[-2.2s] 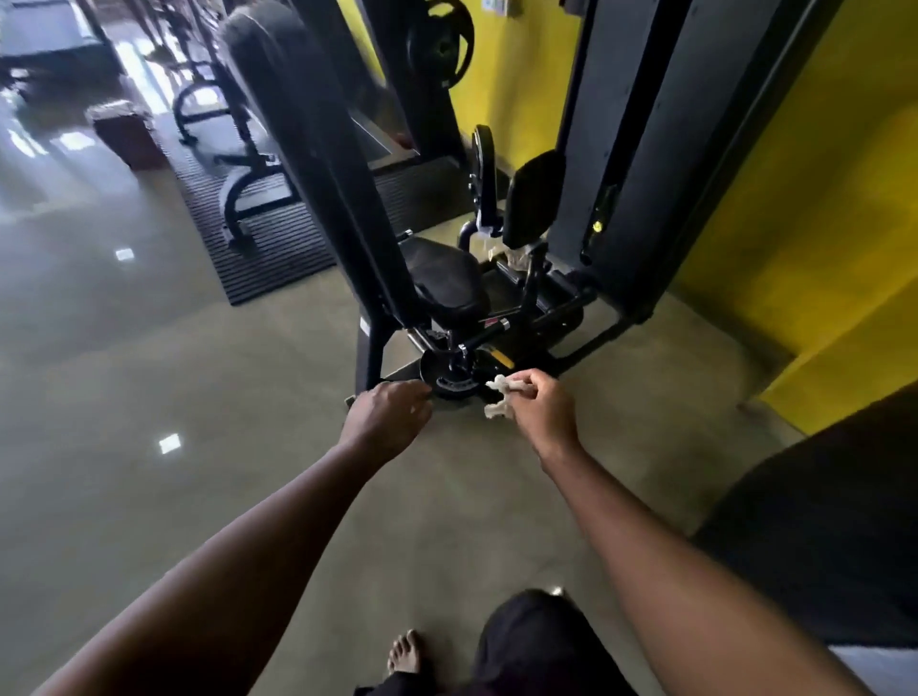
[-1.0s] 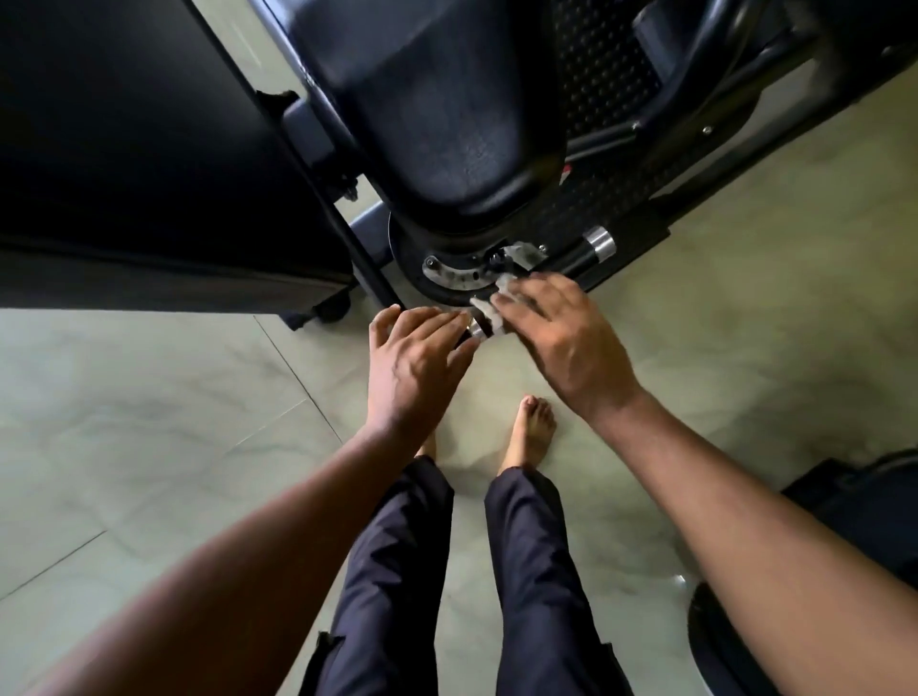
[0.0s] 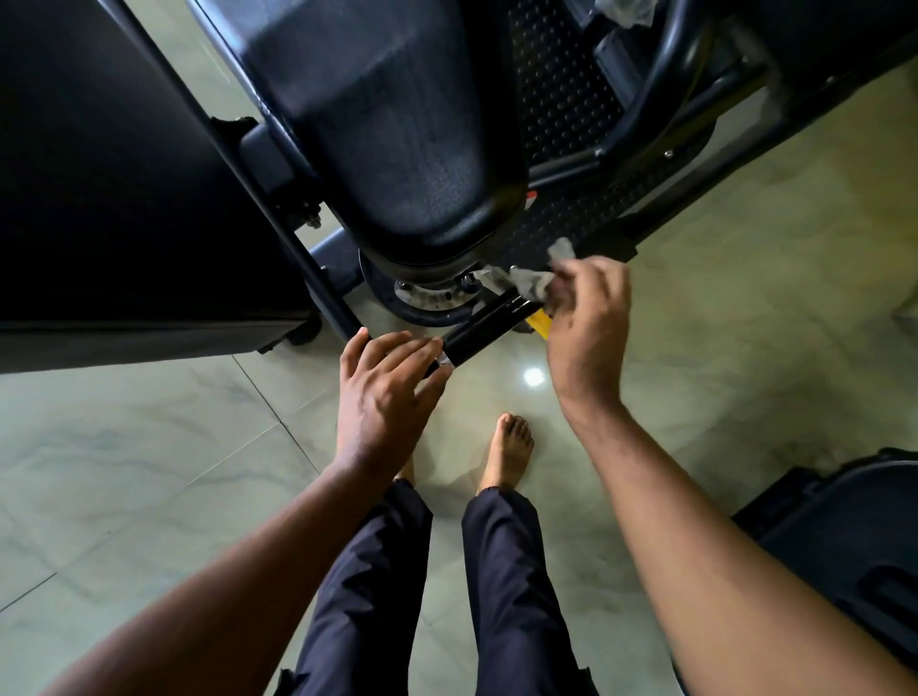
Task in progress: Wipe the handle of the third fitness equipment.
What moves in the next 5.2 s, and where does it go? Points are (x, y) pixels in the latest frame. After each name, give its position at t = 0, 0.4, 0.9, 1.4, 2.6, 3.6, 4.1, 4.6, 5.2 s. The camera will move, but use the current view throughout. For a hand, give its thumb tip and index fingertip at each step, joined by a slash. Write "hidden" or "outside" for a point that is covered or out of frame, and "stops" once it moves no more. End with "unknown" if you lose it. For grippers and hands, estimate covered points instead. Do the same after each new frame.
crumpled white wipe: (542, 277) (520, 315) (476, 338) (440, 337) (558, 307) (469, 350) (492, 281) (528, 335) outside
left hand: (440, 366)/(434, 346) (442, 366)/(436, 349) (440, 368)/(436, 348) (440, 367)/(438, 355) (441, 368)/(437, 347) (438, 367)/(438, 349) (438, 369)/(440, 353) (382, 422)/(384, 386) unknown
right hand: (552, 284)/(551, 270) (525, 329)/(530, 317) (480, 357)/(482, 349) (457, 323)/(440, 321) (540, 324)/(549, 300) (483, 365)/(480, 353) (529, 313)/(506, 281) (551, 336)/(541, 306) outside

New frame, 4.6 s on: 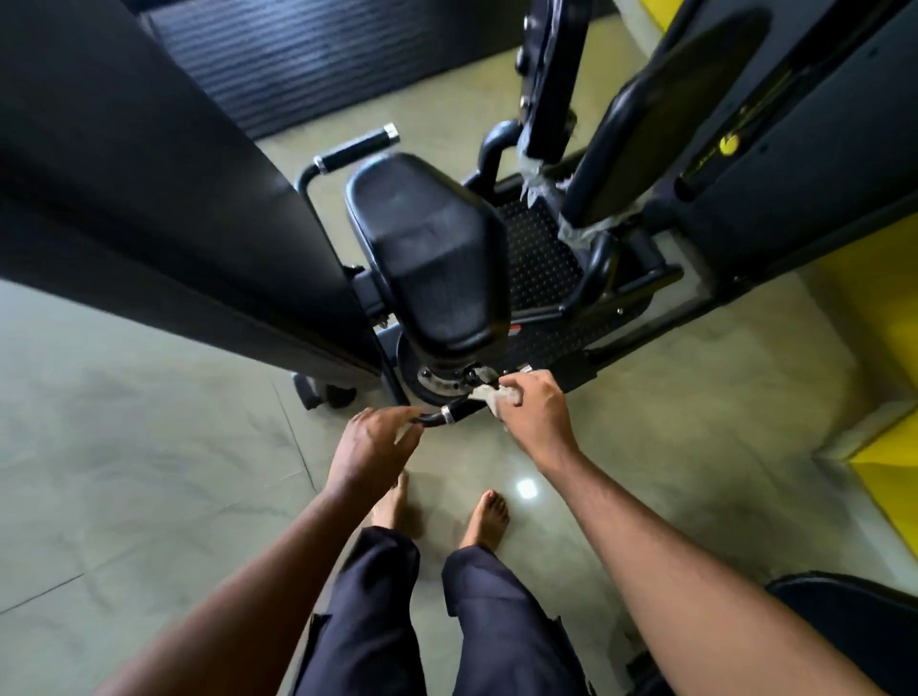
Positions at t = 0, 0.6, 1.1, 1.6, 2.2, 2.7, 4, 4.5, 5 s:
crumpled white wipe: (495, 396) (43, 474) outside outside outside (300, 63) (348, 161) (320, 158) (351, 146)
left hand: (419, 423)/(421, 409) outside outside outside outside outside/(337, 5) (395, 125)/(402, 143) stops
right hand: (506, 397)/(503, 384) (65, 473)/(63, 481) outside outside outside (291, 61)/(304, 76) (344, 148)/(352, 163) (326, 154)/(330, 148) (363, 134)/(363, 134)

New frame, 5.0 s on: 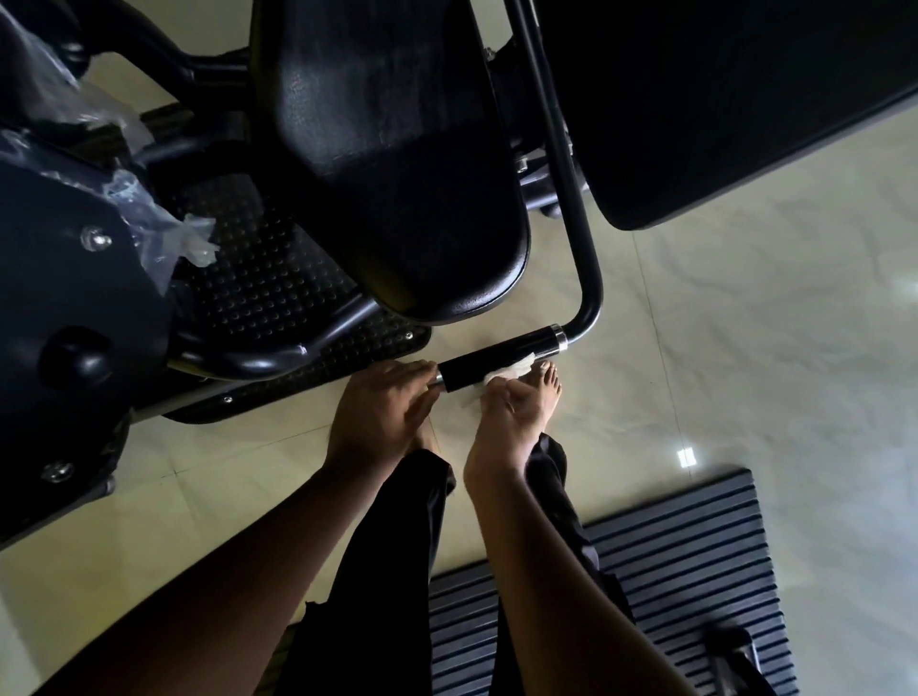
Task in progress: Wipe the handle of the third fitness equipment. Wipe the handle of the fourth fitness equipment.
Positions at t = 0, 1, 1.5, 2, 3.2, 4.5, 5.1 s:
crumpled white wipe: (512, 369) (484, 344) (515, 352) (503, 380) (487, 344) hidden hidden
right hand: (490, 389)/(489, 391) (503, 349)/(487, 336) (542, 375)/(529, 354) (503, 389)/(501, 375) (510, 353)/(502, 335) unknown

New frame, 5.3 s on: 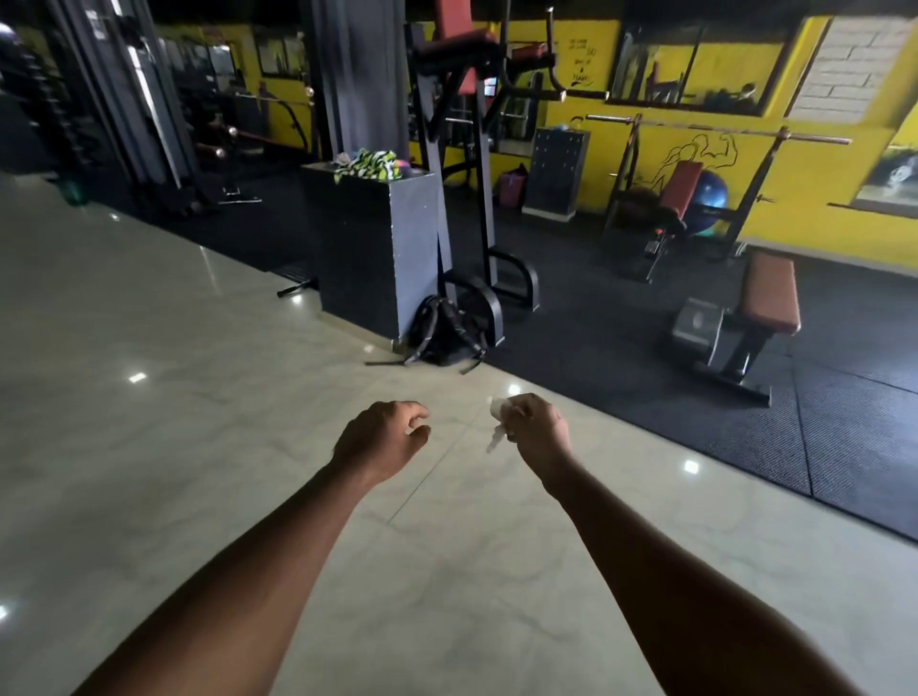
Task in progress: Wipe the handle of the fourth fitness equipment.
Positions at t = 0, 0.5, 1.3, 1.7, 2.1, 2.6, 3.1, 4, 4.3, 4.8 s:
crumpled white wipe: (501, 418) (554, 252) (585, 140) (576, 114) (564, 97) (556, 92) (554, 93) (551, 105) (555, 106) (557, 92)
left hand: (430, 417)/(430, 404) (510, 245)/(511, 241) (577, 128)/(574, 125) (578, 104)/(574, 96) (570, 98)/(565, 92) stops
right hand: (504, 399)/(501, 410) (558, 249)/(558, 254) (589, 139)/(588, 136) (580, 112)/(577, 107) (567, 98)/(566, 92) (558, 98)/(556, 92) (553, 91)/(553, 86) (555, 104)/(552, 101) (558, 103)/(556, 99) (555, 91)/(553, 87)

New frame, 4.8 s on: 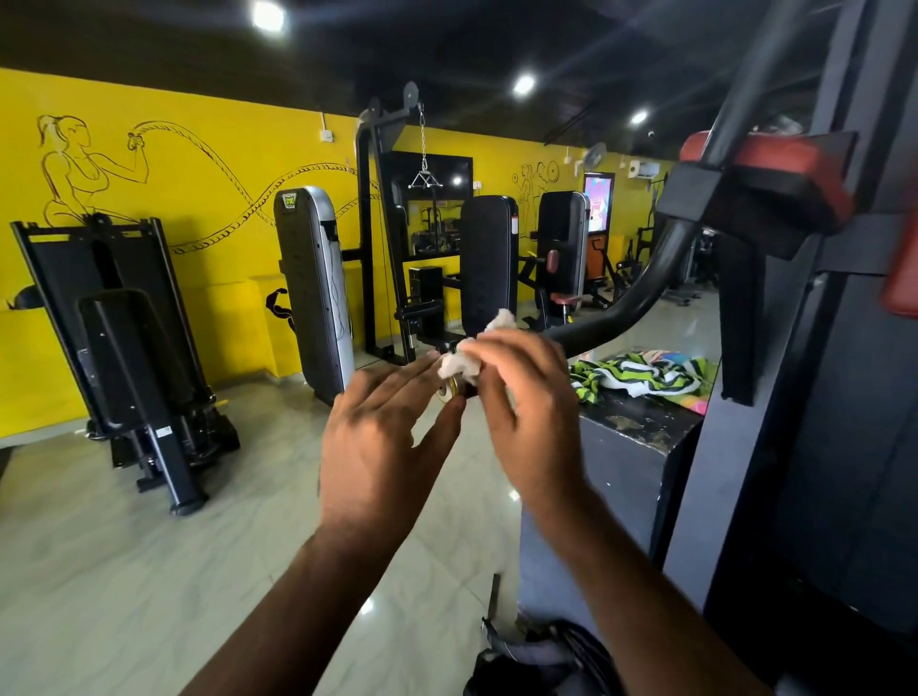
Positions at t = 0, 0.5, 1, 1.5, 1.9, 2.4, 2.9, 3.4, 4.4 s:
crumpled white wipe: (470, 354) (463, 348) (490, 348) (518, 392) (531, 381) (559, 352) (522, 321) (521, 334) (529, 383)
left hand: (455, 397)/(441, 359) (454, 393)/(443, 360) (462, 387)/(454, 357) (463, 386)/(455, 359) (463, 389)/(455, 359) (466, 390)/(459, 361) (476, 387)/(467, 360) (486, 385)/(476, 359) (507, 369)/(494, 355)
right hand: (497, 353)/(484, 332) (492, 335)/(463, 339) (521, 333)/(495, 329) (513, 393)/(518, 380) (520, 385)/(513, 370) (544, 369)/(551, 347) (527, 317)/(501, 307) (520, 327)/(490, 341) (521, 380)/(525, 366)

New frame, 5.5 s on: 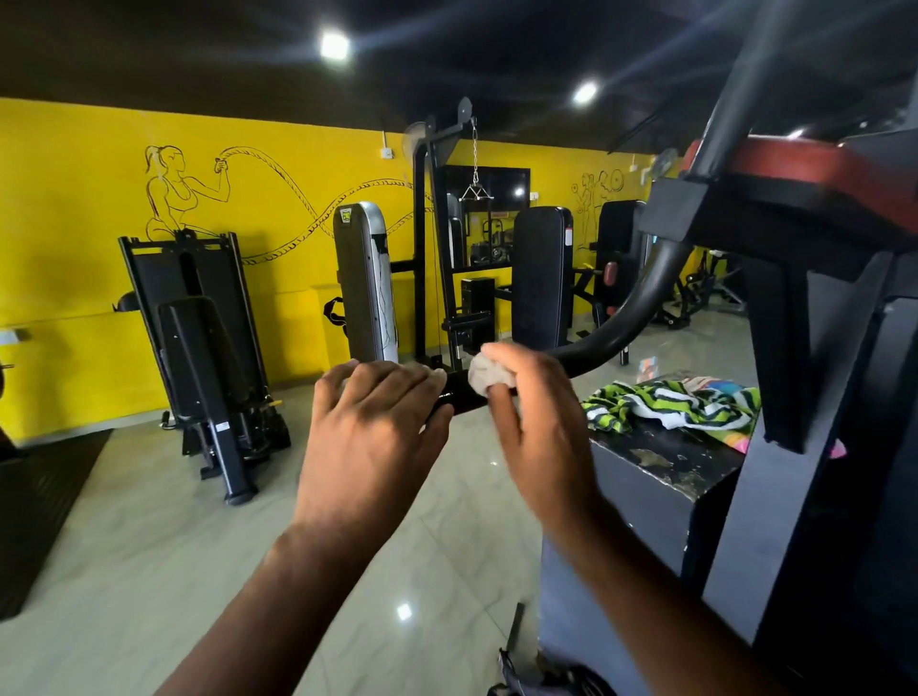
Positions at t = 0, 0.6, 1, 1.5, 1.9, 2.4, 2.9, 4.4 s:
crumpled white wipe: (488, 372) (501, 350) (486, 354) (541, 367) (526, 405) (539, 396) (519, 357) (536, 396)
left hand: (439, 407)/(431, 377) (448, 401)/(440, 378) (449, 400)/(443, 380) (450, 397)/(446, 378) (450, 397)/(447, 375) (455, 396)/(452, 376) (464, 400)/(459, 376) (489, 391)/(483, 374)
right hand: (505, 374)/(497, 339) (492, 346)/(469, 357) (490, 345)/(474, 357) (536, 383)/(536, 374) (510, 400)/(519, 389) (535, 390)/(543, 384) (555, 354)/(541, 337) (515, 407)/(524, 390)

